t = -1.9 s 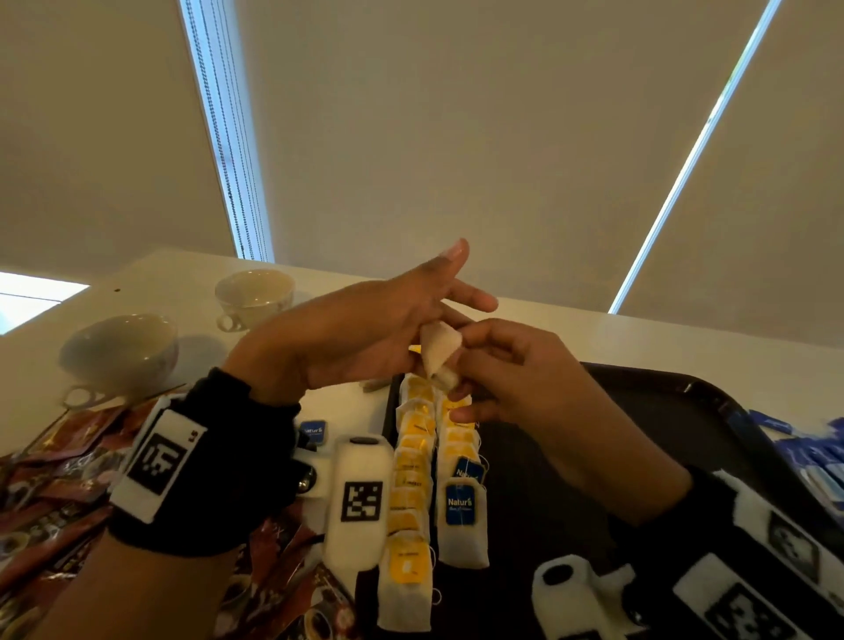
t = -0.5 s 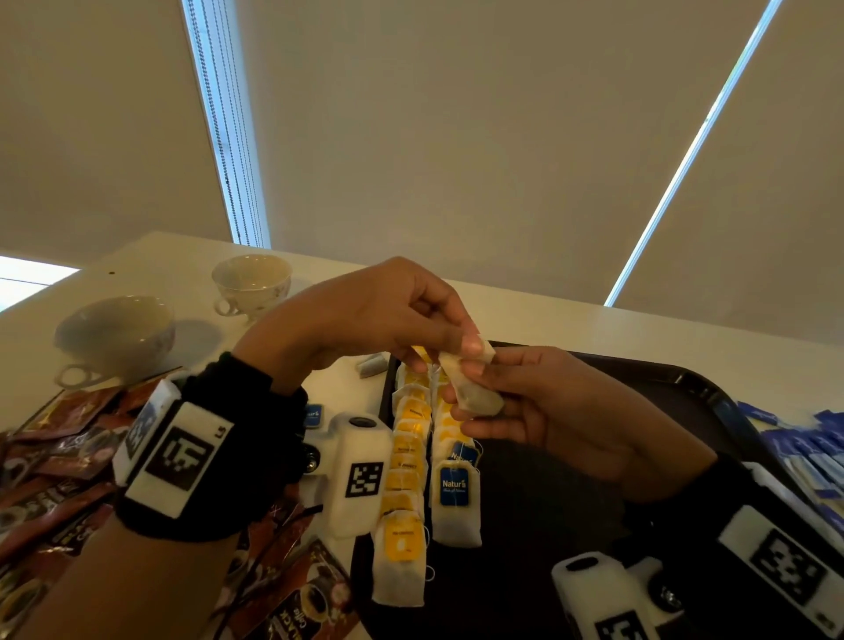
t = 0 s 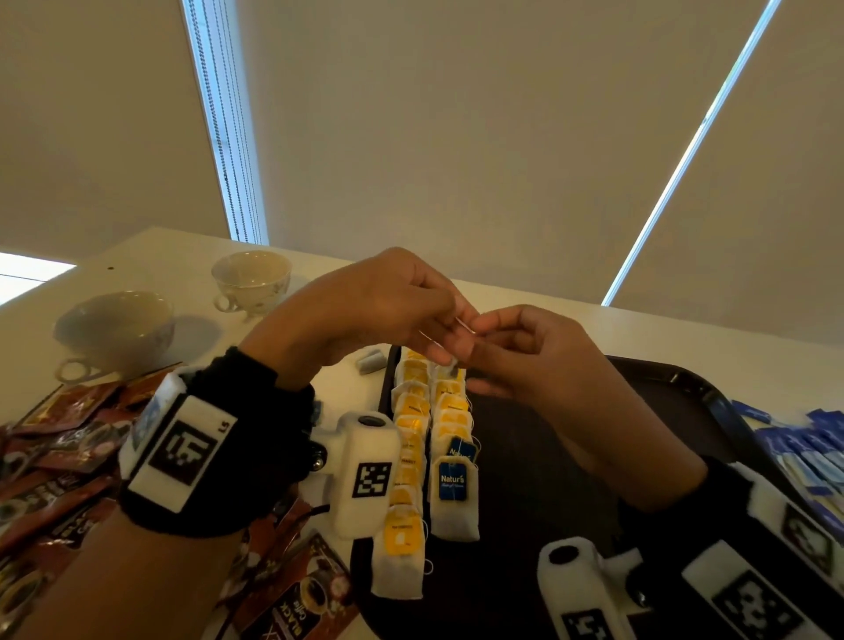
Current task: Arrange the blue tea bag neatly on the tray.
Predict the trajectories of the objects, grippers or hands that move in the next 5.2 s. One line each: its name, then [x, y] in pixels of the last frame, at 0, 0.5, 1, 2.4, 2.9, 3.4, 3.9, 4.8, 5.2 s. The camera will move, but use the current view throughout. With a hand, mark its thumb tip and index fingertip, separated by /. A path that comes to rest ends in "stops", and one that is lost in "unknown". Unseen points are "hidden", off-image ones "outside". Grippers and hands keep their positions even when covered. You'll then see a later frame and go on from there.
white tea bag: [462, 346] [470, 418] [479, 503] [450, 525] [445, 507] [450, 508] stops
tea bag with blue tag: [371, 360] [371, 360] [371, 360] [371, 360] [371, 360] [378, 329] [385, 296] [468, 463] [456, 545]
left hand: [456, 305]/[481, 324] [484, 326]/[499, 339] [456, 252]/[463, 262] [433, 256]/[435, 264] [414, 275]/[410, 286] [389, 373]/[370, 350] [362, 284]/[376, 290] [386, 264]/[401, 258] [316, 231]/[347, 228]
right hand: [452, 341]/[464, 322] [465, 353]/[443, 348] [474, 472]/[467, 476] [451, 560]/[438, 513] [443, 529]/[430, 494] [456, 535]/[470, 506] [491, 447]/[495, 438] [474, 452]/[469, 442] [454, 516]/[440, 489]

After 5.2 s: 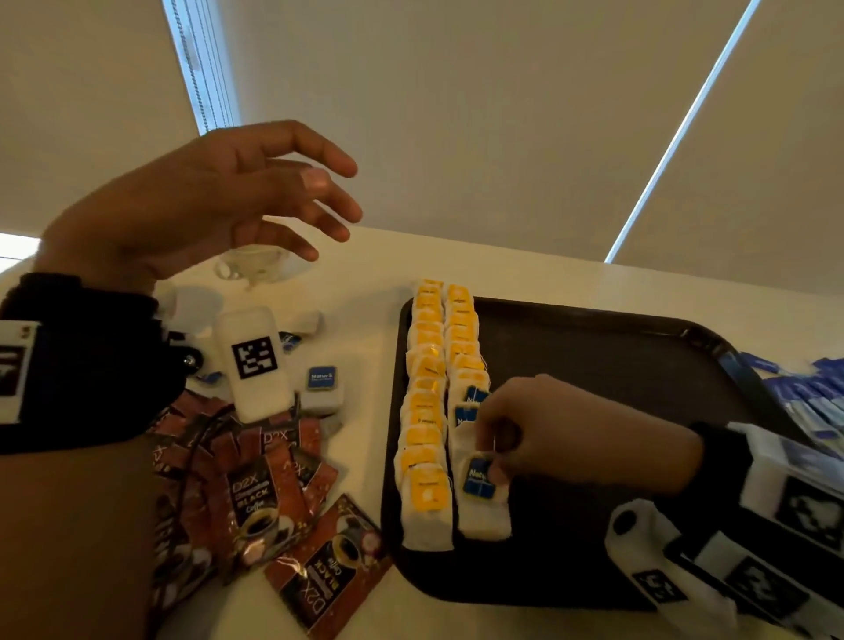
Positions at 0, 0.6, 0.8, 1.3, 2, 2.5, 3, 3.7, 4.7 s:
tea bag with blue tag: [483, 499] [479, 492] [475, 490] [480, 479] stops
tea bag with blue tag: [301, 323] [301, 323] [301, 323] [301, 323] [282, 329] [268, 334] [307, 277] [426, 275] [529, 225]
left hand: [331, 178]/[361, 177] [283, 159]/[320, 148] [254, 142]/[288, 135] [183, 125]/[201, 119] [162, 117]/[183, 112] [177, 119]/[196, 112] [239, 172]/[263, 171] [422, 255]/[409, 259] [536, 297]/[547, 321]
right hand: [479, 471]/[463, 447] [460, 511]/[434, 469] [459, 507]/[444, 474] [306, 340]/[326, 337] [258, 318]/[261, 315] [262, 352]/[271, 325] [298, 268]/[283, 270] [421, 236]/[415, 250] [552, 187]/[543, 185]

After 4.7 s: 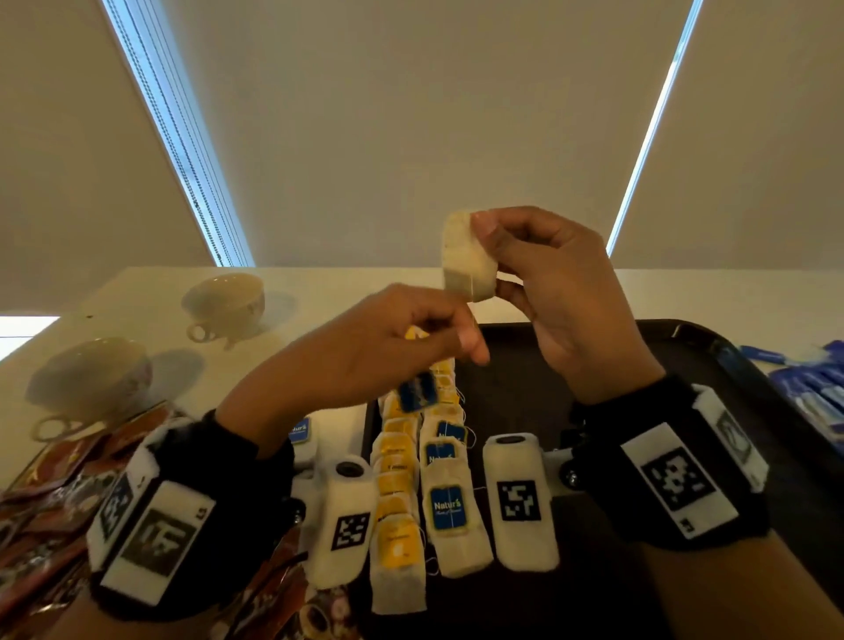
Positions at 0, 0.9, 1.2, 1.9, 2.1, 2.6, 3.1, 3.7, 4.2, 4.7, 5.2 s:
tea bag with blue tag: [468, 256] [436, 324] [432, 325] [451, 284] [445, 279] [438, 281] [428, 280] [429, 292] [483, 538] [453, 562] [441, 560]
left hand: [478, 331]/[489, 354] [414, 272]/[439, 257] [423, 263]/[411, 205] [434, 257]/[441, 243] [418, 256]/[420, 227] [418, 269]/[415, 267] [416, 268]/[407, 268] [425, 266]/[419, 262] [424, 260]/[417, 241] [415, 262]/[411, 247] [347, 224]/[347, 214]
right hand: [477, 218]/[468, 217] [412, 285]/[412, 291] [418, 287]/[420, 294] [453, 248]/[447, 255] [452, 244]/[445, 253] [445, 245]/[437, 256] [434, 249]/[422, 256] [415, 299]/[425, 253] [471, 514]/[463, 498] [456, 547]/[452, 502] [434, 596]/[418, 540]

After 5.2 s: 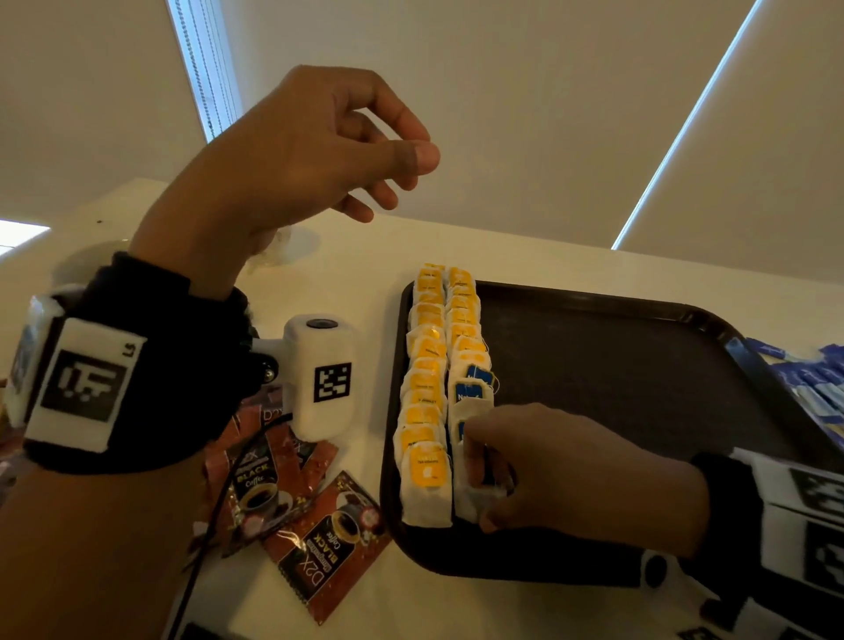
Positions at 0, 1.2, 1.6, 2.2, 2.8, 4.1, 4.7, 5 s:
tea bag with blue tag: [475, 482] [462, 449] stops
tea bag with blue tag: hidden [325, 368] [348, 315] [502, 511] [498, 496] [471, 485] [475, 470] [477, 462]
left hand: [439, 138]/[431, 132] [215, 39]/[213, 38] unknown
right hand: [463, 513]/[448, 466] [311, 361]/[336, 347] [337, 310]/[337, 296] [485, 503]/[467, 462] [478, 475]/[471, 443] [456, 523]/[450, 495] [267, 360]/[305, 362] [229, 350]/[268, 358]

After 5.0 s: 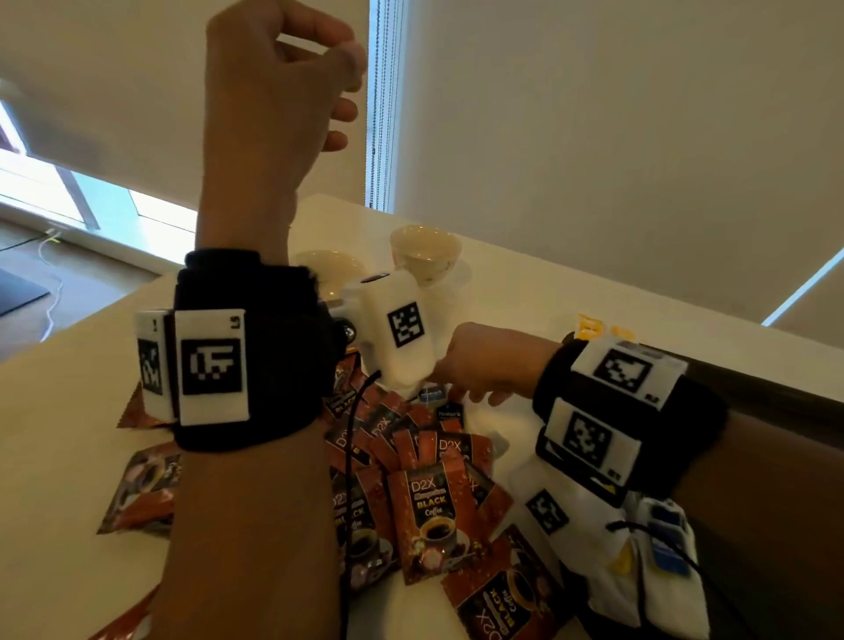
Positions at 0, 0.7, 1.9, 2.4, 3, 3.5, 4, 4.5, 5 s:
tea bag with blue tag: [429, 395] [435, 388] [585, 318] [713, 443] [695, 631] [692, 617] stops
tea bag with blue tag: [380, 370] [380, 370] [380, 370] [380, 370] [380, 370] [380, 370] [444, 397] [461, 327] [463, 230]
left hand: [355, 35]/[351, 28] [354, 46]/[352, 43] [611, 274]/[584, 264] [757, 343]/[732, 321] [699, 266]/[643, 233] [488, 161]/[483, 143] [471, 399]/[434, 351] [475, 338]/[466, 326] [493, 227]/[472, 213]
right hand: [412, 371]/[437, 385] [434, 368]/[441, 381] [561, 323]/[557, 309] [745, 464]/[736, 453] [687, 627]/[699, 574] [659, 605]/[674, 531] outside/[733, 575] [609, 508]/[602, 470] [453, 400]/[478, 411]

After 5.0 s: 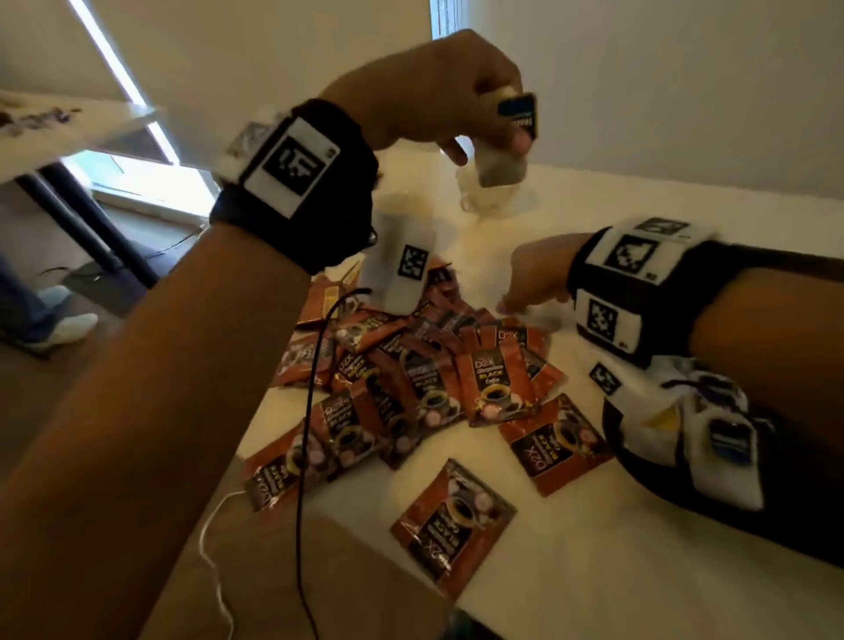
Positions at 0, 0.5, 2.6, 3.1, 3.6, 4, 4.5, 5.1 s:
tea bag with blue tag: [501, 140] [518, 198] [556, 173] [702, 100] outside outside outside outside
tea bag with blue tag: hidden hidden [596, 157] [727, 87] [825, 71] outside outside outside
pile of red coffee sachets: [409, 369] [409, 369] hidden [505, 354] [505, 354] [505, 354] hidden hidden
red coffee sachet: [452, 527] [452, 527] [452, 527] [484, 495] [544, 433] hidden hidden hidden
left hand: [527, 131]/[512, 125] [543, 186]/[532, 176] [586, 174]/[565, 155] [705, 106]/[677, 90] [792, 90]/[757, 84] outside outside outside
right hand: [513, 302]/[534, 307] [506, 302]/[521, 290] unknown

